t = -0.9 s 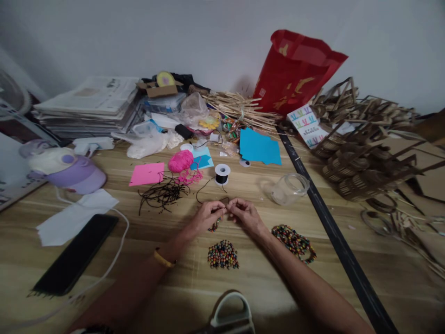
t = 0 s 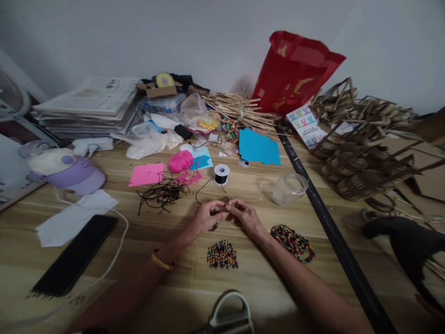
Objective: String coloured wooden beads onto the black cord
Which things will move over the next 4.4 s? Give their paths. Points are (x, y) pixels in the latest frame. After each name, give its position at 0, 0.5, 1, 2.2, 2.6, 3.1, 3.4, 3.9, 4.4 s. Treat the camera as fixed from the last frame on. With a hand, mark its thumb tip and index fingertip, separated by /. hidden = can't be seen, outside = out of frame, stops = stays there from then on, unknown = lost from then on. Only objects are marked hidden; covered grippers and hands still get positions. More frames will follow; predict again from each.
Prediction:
black cord strung with coloured beads: (216, 224) (225, 218) (221, 215) (216, 225) stops
left hand: (227, 215)/(227, 208) (225, 216)/(226, 214) (218, 214)/(216, 215) (223, 217)/(225, 218) (227, 219)/(226, 220) (222, 214)/(221, 217) (225, 215)/(221, 218) stops

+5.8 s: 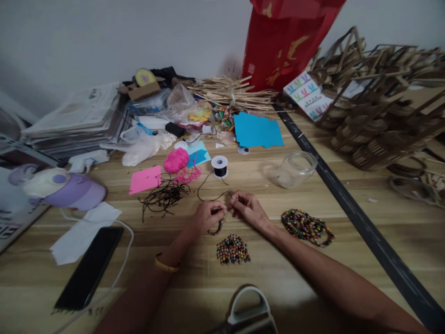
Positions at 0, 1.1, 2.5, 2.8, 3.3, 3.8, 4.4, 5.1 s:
left hand: (228, 212)/(226, 217) (228, 205)/(227, 211) (223, 214)/(226, 210) (219, 216)/(223, 216) stops
right hand: (228, 201)/(232, 205) (225, 206)/(222, 204) (229, 209)/(227, 213) (231, 210)/(231, 214) stops

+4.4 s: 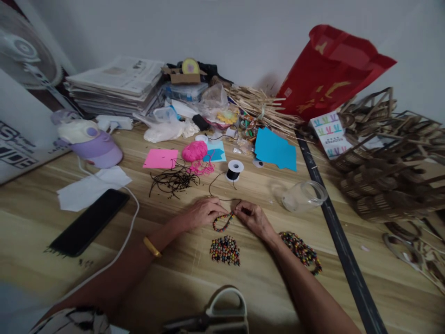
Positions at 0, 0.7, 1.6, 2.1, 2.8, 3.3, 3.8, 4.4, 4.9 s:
left hand: (223, 214)/(229, 215) (221, 213)/(226, 217) (216, 212)/(224, 218) (216, 212)/(223, 218) (213, 212)/(220, 219) (210, 213)/(217, 221) (208, 214)/(216, 222) (208, 216)/(216, 225) (213, 226)/(216, 229)

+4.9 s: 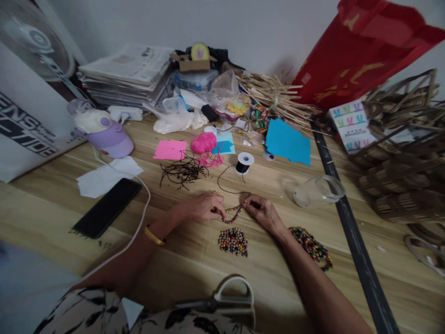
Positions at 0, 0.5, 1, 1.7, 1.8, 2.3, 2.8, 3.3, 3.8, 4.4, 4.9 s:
black cord strung with coloured beads: (232, 213) (232, 214) (233, 214) (236, 213) (237, 213) (238, 212) stops
left hand: (221, 218)/(224, 220) (221, 216)/(223, 220) (223, 219)/(224, 222) (229, 222)/(227, 224) (229, 223)/(228, 223) (235, 224)/(231, 222) (237, 224)/(233, 223) (233, 221)/(233, 220) (235, 222)/(236, 222) (235, 220)/(237, 219) (235, 219)/(239, 220)

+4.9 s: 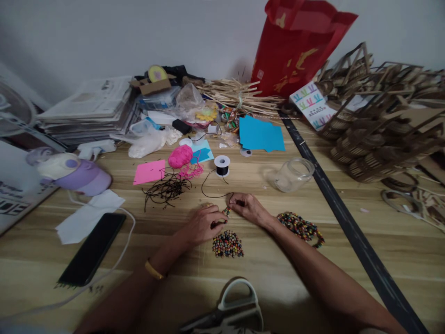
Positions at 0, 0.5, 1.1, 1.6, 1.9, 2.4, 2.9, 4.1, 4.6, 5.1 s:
black cord strung with coloured beads: (227, 213) (227, 214) (227, 214) (226, 217) (226, 216) (224, 218) (217, 222) stops
left hand: (223, 223)/(227, 223) (223, 221)/(227, 220) (224, 220)/(227, 220) (224, 219)/(228, 216) (224, 219)/(229, 216) (223, 215)/(229, 210) (222, 214)/(226, 203) (223, 215)/(223, 215) (225, 216)/(220, 219) (225, 216)/(225, 218)
right hand: (230, 206)/(231, 210) (230, 206)/(231, 210) (230, 206)/(231, 209) (230, 205)/(231, 209) (231, 206)/(231, 209) (229, 205)/(233, 209) (221, 211)/(225, 214) (221, 207)/(229, 213) (220, 209)/(225, 214) (222, 205)/(227, 211)

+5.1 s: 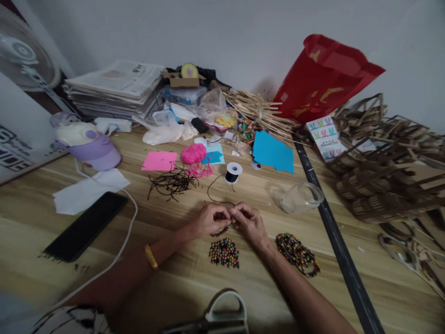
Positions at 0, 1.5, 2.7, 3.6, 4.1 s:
left hand: (229, 223)/(230, 225) (230, 215)/(227, 216) (227, 214)/(226, 216) (226, 221)/(223, 223) (225, 238)/(222, 240)
right hand: (232, 211)/(233, 218) (225, 221)/(225, 220) (227, 216)/(230, 216) stops

